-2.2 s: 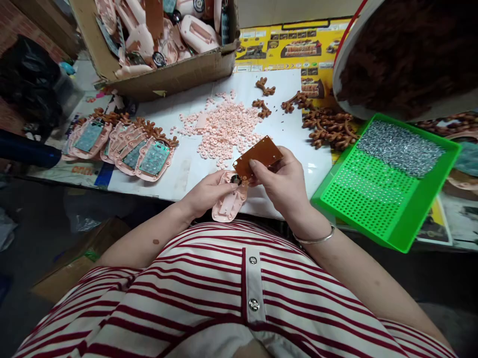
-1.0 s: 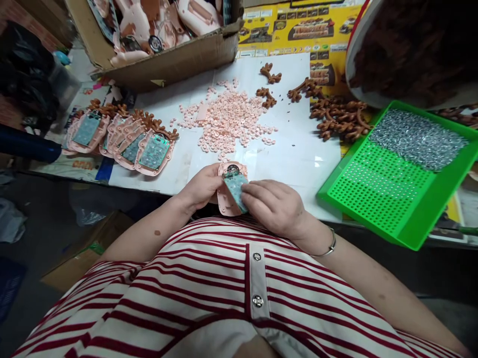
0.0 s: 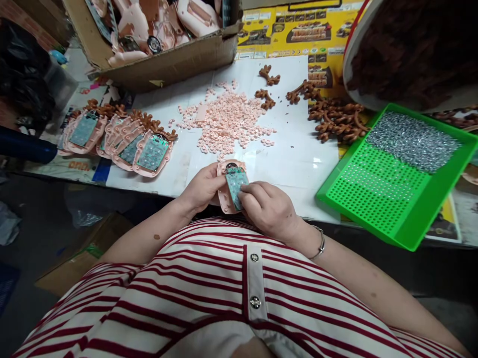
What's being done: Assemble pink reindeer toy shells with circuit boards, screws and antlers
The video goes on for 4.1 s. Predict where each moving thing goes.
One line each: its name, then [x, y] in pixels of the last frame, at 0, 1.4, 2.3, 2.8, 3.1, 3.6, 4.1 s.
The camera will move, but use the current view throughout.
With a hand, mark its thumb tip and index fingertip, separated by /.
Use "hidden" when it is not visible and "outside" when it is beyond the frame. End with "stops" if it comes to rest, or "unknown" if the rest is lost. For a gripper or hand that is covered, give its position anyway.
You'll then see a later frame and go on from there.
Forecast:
pink toy shell: [231, 186] [232, 188] [239, 181] [244, 184] [246, 182] [293, 189] [305, 184]
circuit board with speaker: [237, 187] [235, 190] [239, 184] [244, 185] [246, 183] [293, 190] [305, 185]
left hand: [239, 176]/[242, 170] [238, 179]/[241, 172] [251, 185]/[254, 165] [259, 186]/[256, 169] [259, 186]/[256, 167] [310, 193]/[310, 177] [323, 186]/[318, 172]
right hand: [241, 196]/[242, 205] [226, 203]/[237, 204] [225, 206]/[234, 172] [250, 195]/[243, 175] [250, 199]/[244, 172] unknown

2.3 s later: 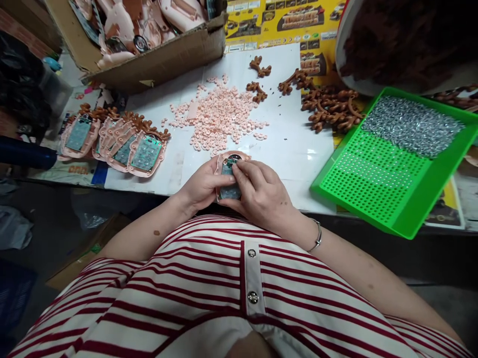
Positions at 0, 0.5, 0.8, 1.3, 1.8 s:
pink toy shell: [230, 177] [236, 180] [238, 178] [285, 182] [298, 176]
circuit board with speaker: [230, 180] [237, 181] [238, 179] [285, 183] [297, 177]
left hand: [242, 180]/[244, 160] [251, 181]/[248, 164] [250, 181]/[248, 162] [301, 185]/[302, 170] [315, 177]/[311, 163]
right hand: [218, 203]/[225, 168] [242, 190]/[235, 171] [242, 194]/[236, 168] unknown

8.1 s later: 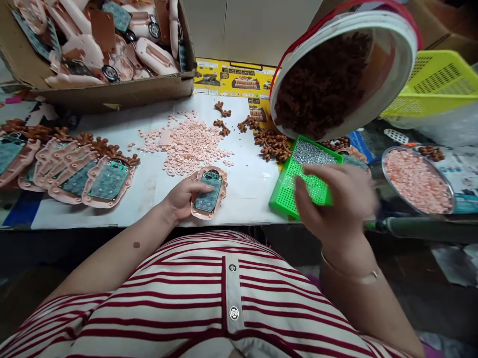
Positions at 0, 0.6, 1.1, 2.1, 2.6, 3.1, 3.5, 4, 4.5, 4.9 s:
pink toy shell: [208, 193] [204, 183] [203, 188] [209, 209] [212, 215] [214, 215] [212, 210] [202, 213] [10, 160] [20, 158]
circuit board with speaker: [208, 193] [204, 184] [203, 189] [209, 210] [212, 216] [214, 216] [212, 210] [202, 214] [15, 158] [21, 155]
brown toy antlers: hidden [258, 139] [226, 177] [224, 179] [231, 193] [230, 192] [225, 184] [215, 187] [37, 120] [45, 130]
left hand: [215, 191]/[221, 177] [214, 182]/[219, 169] [212, 184]/[213, 170] [220, 209]/[225, 197] [224, 216]/[229, 207] [225, 217]/[226, 206] [224, 212]/[227, 204] [212, 214]/[216, 204] [38, 154]/[30, 129] [62, 96]/[49, 70]
right hand: [278, 175]/[273, 159] [255, 135]/[259, 142] [231, 181]/[233, 180] [231, 189]/[232, 185] [225, 186]/[223, 179] [223, 189]/[223, 184] [234, 183]/[227, 180] [222, 195]/[223, 187] [213, 199]/[216, 194] [216, 195]/[215, 197]

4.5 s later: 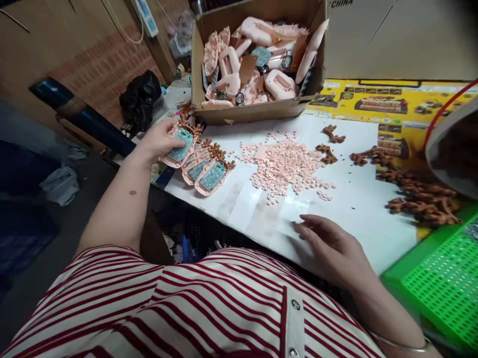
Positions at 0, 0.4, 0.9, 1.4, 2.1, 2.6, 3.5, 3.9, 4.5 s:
pink toy shell: hidden hidden [228, 65] [225, 27] [287, 154] [277, 183] [300, 177] [305, 192] [330, 252]
circuit board with speaker: hidden hidden hidden hidden hidden [297, 189] [291, 200] [358, 218] [347, 262]
left hand: [187, 146]/[187, 130] [209, 111]/[207, 94] [228, 92]/[227, 81] [239, 0]/outside [282, 142]/[278, 120] [286, 157]/[292, 163] [326, 158]/[310, 132] [337, 211]/[318, 152] [354, 223]/[356, 226]
right hand: [298, 226]/[297, 221] [299, 223]/[294, 223] [303, 214]/[295, 217] [302, 213]/[293, 213] [260, 203]/[267, 161] [284, 205]/[279, 182] [297, 231]/[289, 206] [359, 224]/[349, 206] [341, 238]/[336, 222]

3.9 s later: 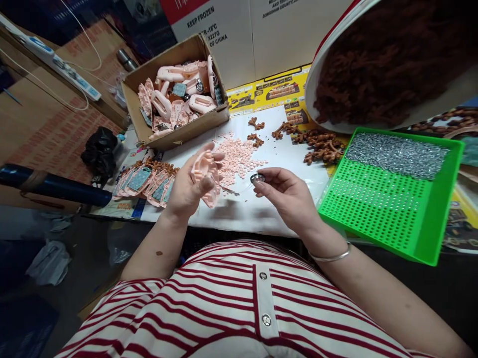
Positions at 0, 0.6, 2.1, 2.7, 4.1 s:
pink toy shell: [207, 177] [237, 210] hidden [242, 213] [238, 219]
circuit board with speaker: [258, 181] [253, 213] [255, 209] [253, 196] [250, 184]
left hand: [209, 181]/[216, 148] [223, 185]/[261, 187] unknown
right hand: [251, 185]/[256, 175] [245, 198]/[239, 189] [254, 202]/[248, 197] [253, 200]/[246, 181] [247, 184]/[252, 187]

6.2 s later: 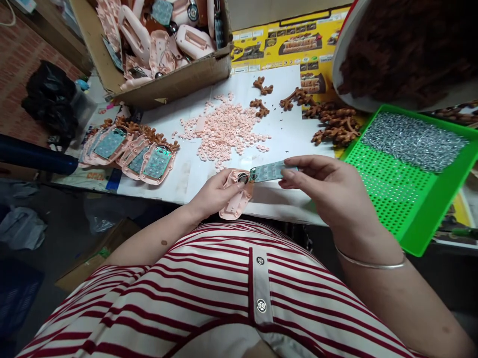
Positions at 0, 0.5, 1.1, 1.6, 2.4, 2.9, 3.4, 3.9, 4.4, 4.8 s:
pink toy shell: [235, 196] [237, 196] [239, 199] [240, 200] [239, 192] [240, 191] [238, 192] [244, 190] [252, 192] [251, 189]
circuit board with speaker: [270, 172] [267, 174] [259, 170] [258, 180] [243, 193] [242, 193] [239, 193] [245, 191] [252, 193] [251, 189]
left hand: [250, 184]/[247, 177] [251, 186]/[250, 179] [248, 186]/[247, 184] [248, 189]/[245, 175] [245, 182]/[250, 172] [242, 181]/[247, 171] [246, 182]/[249, 175] [254, 190]/[258, 171] [268, 191]/[264, 177] [265, 189]/[263, 176]
right hand: [278, 172]/[282, 165] [273, 157]/[281, 173] [267, 176]/[255, 170] [267, 186]/[254, 178] [248, 208]/[240, 204] [248, 206]/[240, 203] [233, 221]/[234, 199] [238, 206]/[245, 172] [254, 194]/[255, 169] [258, 188]/[256, 167]

